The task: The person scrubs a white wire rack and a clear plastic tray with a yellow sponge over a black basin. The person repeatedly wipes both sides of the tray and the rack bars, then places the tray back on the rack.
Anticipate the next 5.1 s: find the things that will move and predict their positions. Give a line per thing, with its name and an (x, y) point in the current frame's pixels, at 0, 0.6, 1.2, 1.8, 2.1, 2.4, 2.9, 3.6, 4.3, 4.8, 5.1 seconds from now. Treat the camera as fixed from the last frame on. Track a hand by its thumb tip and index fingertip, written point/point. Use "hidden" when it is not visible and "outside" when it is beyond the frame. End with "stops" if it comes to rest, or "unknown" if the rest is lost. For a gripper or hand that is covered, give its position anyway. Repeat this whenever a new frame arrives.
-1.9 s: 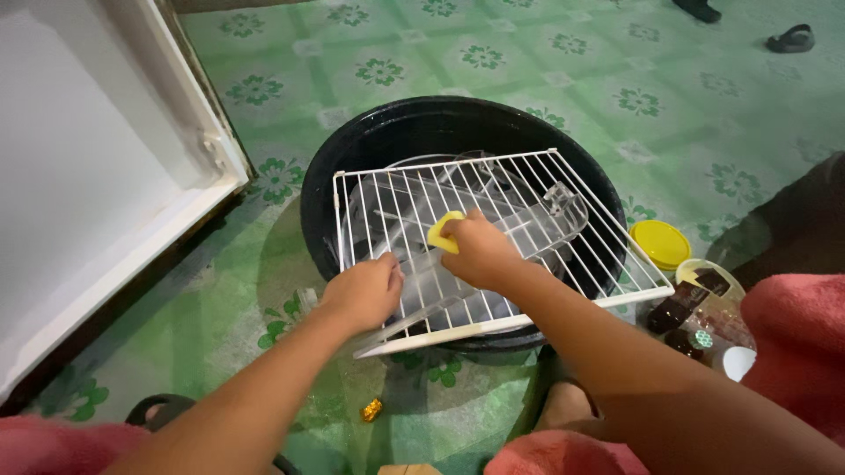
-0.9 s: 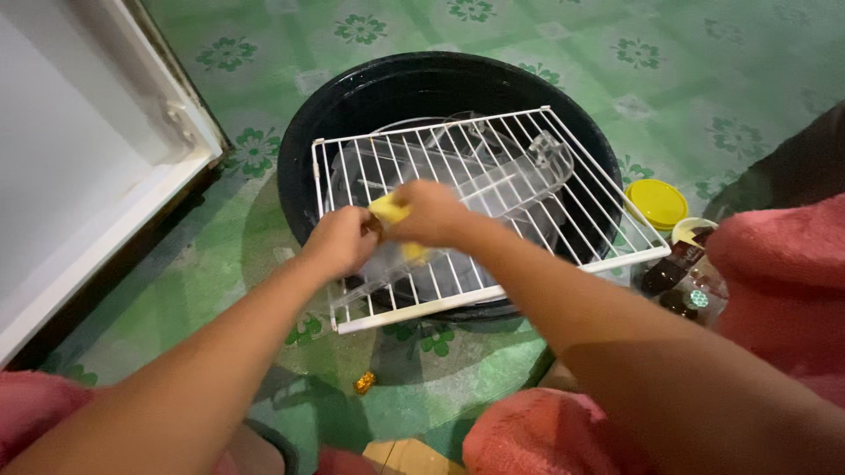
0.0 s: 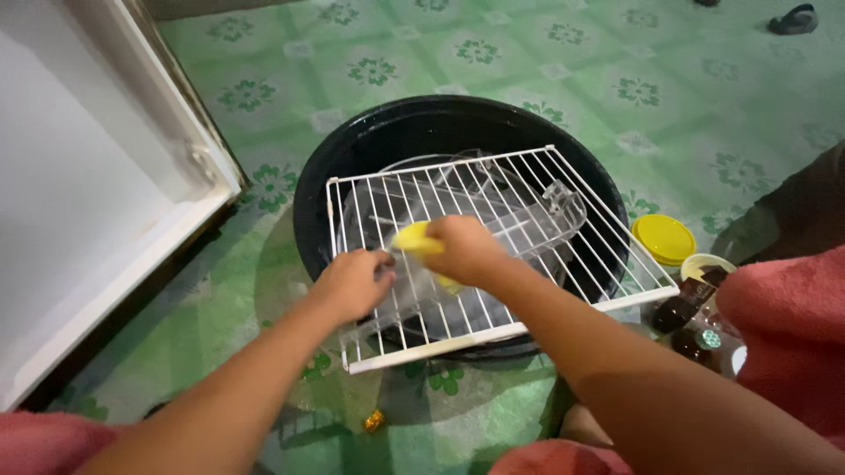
yellow sponge: (419, 241) (433, 235) (502, 216) (439, 232) (496, 220) (398, 254) (485, 221) (494, 221) (510, 215) (400, 251) (488, 220)
left hand: (395, 277)/(393, 263) (387, 287)/(372, 269) (387, 285)/(372, 269) (391, 288)/(372, 277) (391, 289)/(373, 279) (384, 288)/(374, 276) (391, 287)/(371, 280) (390, 289)/(373, 280) (389, 290)/(372, 280) (385, 292)/(374, 280) (391, 280)/(375, 268)
right hand: (425, 262)/(428, 244) (441, 267)/(440, 244) (509, 234)/(509, 209) (447, 256)/(447, 232) (501, 245)/(500, 223) (406, 278)/(401, 253) (491, 248)/(488, 228) (502, 243)/(500, 222) (515, 234)/(512, 213) (411, 274)/(408, 252) (495, 238)/(498, 212)

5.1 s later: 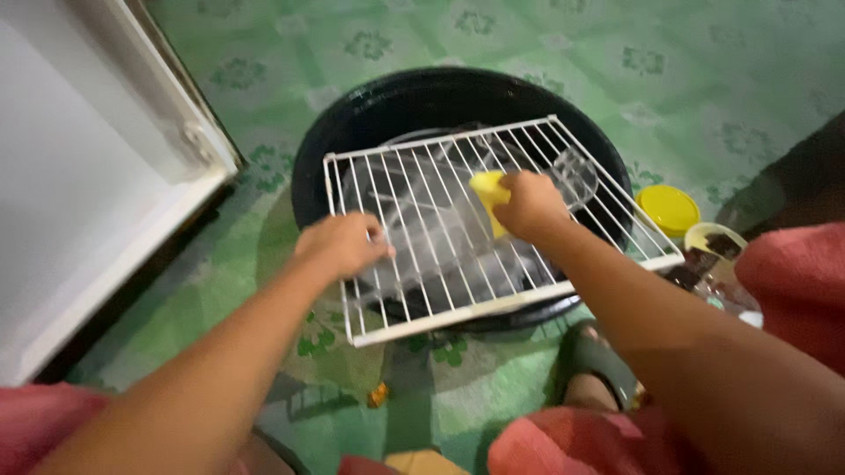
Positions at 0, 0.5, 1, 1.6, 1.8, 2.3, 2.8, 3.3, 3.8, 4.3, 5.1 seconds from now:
yellow sponge: (490, 193) (400, 207) (471, 173) (508, 135) (442, 179) (519, 162) (398, 179) (466, 180) (508, 162) (374, 218) (396, 208)
long clear plastic tray: (469, 228) (456, 211) (459, 223) (467, 222) (467, 223) (474, 231) (460, 227) (430, 220) (433, 224) (433, 241) (428, 243)
left hand: (393, 254)/(376, 244) (380, 240)/(358, 229) (387, 231)/(368, 220) (390, 225)/(375, 213) (390, 225)/(375, 213) (396, 221)/(375, 213) (387, 230)/(363, 211) (373, 247)/(369, 218) (400, 268)/(366, 229) (409, 273)/(357, 224) (406, 284)/(355, 240)
right hand: (497, 210)/(500, 184) (414, 229)/(413, 208) (470, 200)/(479, 176) (504, 148)/(517, 135) (446, 185)/(444, 168) (524, 164)/(532, 149) (405, 191)/(405, 171) (467, 203)/(468, 180) (510, 174)/(515, 155) (385, 249)/(371, 222) (403, 240)/(396, 215)

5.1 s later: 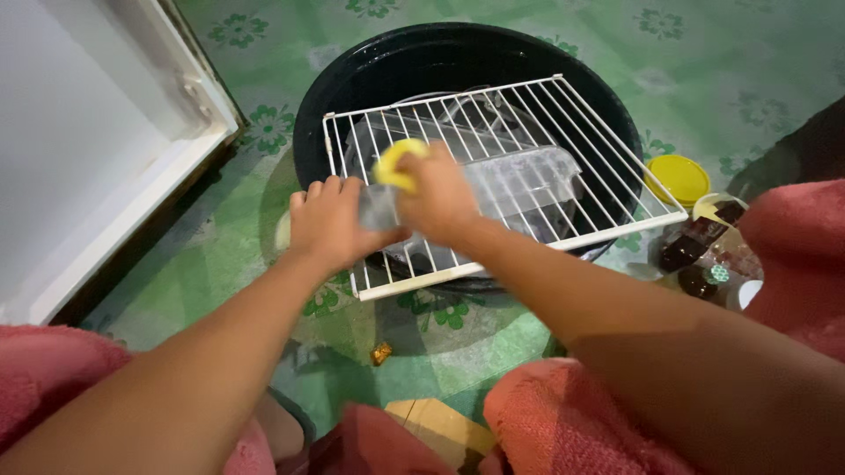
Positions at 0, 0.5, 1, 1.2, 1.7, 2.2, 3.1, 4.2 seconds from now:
yellow sponge: (399, 164) (557, 128) (403, 161) (438, 151) (437, 157) (503, 135) (423, 155) (525, 136)
left hand: (407, 240)/(357, 197) (409, 238)/(360, 192) (411, 241)/(359, 193) (409, 237)/(358, 193) (410, 235)/(359, 192) (393, 212)/(352, 193) (353, 195)/(307, 190) (346, 199)/(308, 208)
right hand: (406, 197)/(399, 170) (549, 153)/(567, 127) (404, 182)/(402, 158) (439, 170)/(443, 140) (444, 187)/(438, 156) (499, 162)/(509, 134) (431, 185)/(428, 163) (521, 163)/(521, 136)

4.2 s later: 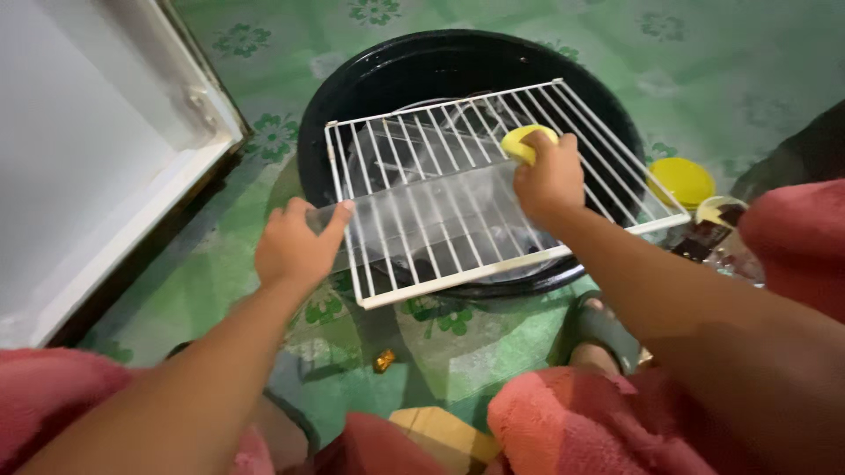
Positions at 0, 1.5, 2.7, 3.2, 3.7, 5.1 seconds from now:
yellow sponge: (527, 142) (522, 144) (539, 149) (382, 191) (487, 156) (551, 151)
left hand: (349, 208)/(311, 216) (349, 209)/(308, 217) (350, 210)/(309, 218) (351, 208)/(311, 218) (354, 209)/(311, 218) (359, 236)/(308, 212)
right hand: (523, 169)/(522, 143) (515, 164)/(529, 136) (528, 162)/(544, 141) (394, 220)/(392, 196) (477, 177)/(495, 153) (539, 156)/(558, 143)

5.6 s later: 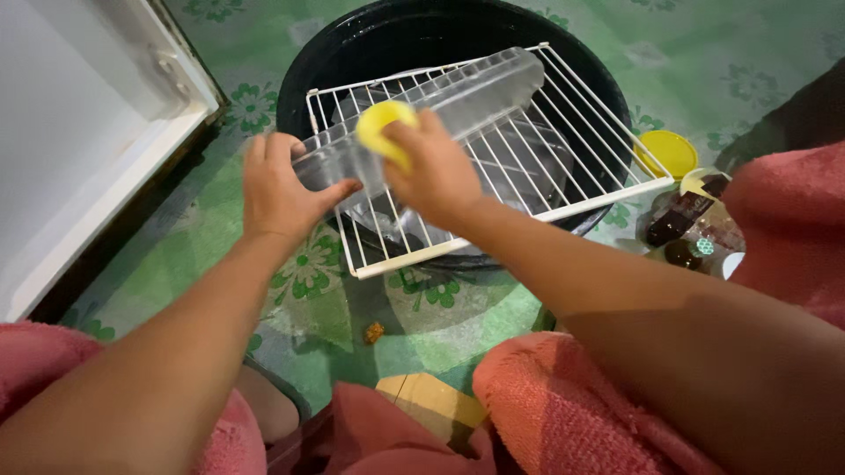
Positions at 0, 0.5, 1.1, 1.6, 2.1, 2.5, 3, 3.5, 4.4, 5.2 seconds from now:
yellow sponge: (385, 129) (439, 115) (347, 146) (546, 104) (364, 132) (507, 87) (577, 75) (456, 96) (500, 78) (531, 72)
long clear plastic tray: (407, 125) (409, 126) (422, 133) (417, 134) (426, 138) (423, 145) (431, 142) (414, 135) stops
left hand: (354, 187)/(300, 155) (351, 189)/(303, 162) (312, 131)/(311, 160) (304, 142)/(299, 165) (303, 143)/(293, 164) (297, 149)/(288, 173) (309, 152)/(298, 177) (301, 142)/(293, 167) stops
right hand: (390, 168)/(386, 133) (440, 141)/(449, 112) (368, 184)/(360, 149) (535, 120)/(547, 106) (374, 171)/(362, 136) (499, 101)/(519, 79) (573, 99)/(579, 79) (450, 134)/(460, 99) (489, 111)/(502, 85) (515, 98)/(531, 80)

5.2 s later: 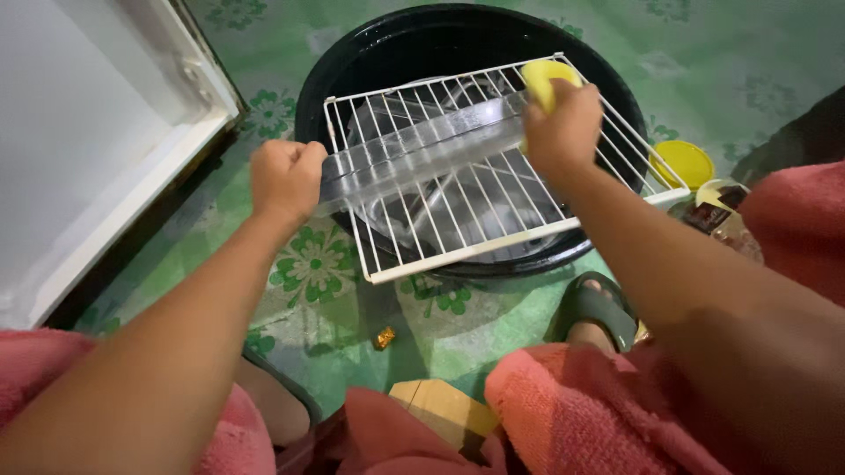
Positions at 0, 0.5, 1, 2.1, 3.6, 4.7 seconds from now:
yellow sponge: (547, 83) (384, 131) (578, 88) (490, 82) (590, 91) (408, 114)
right hand: (531, 109)/(547, 91) (389, 172)/(383, 137) (565, 105)/(578, 89) (484, 116)/(499, 86) (578, 105)/(597, 88) (408, 154)/(410, 113)

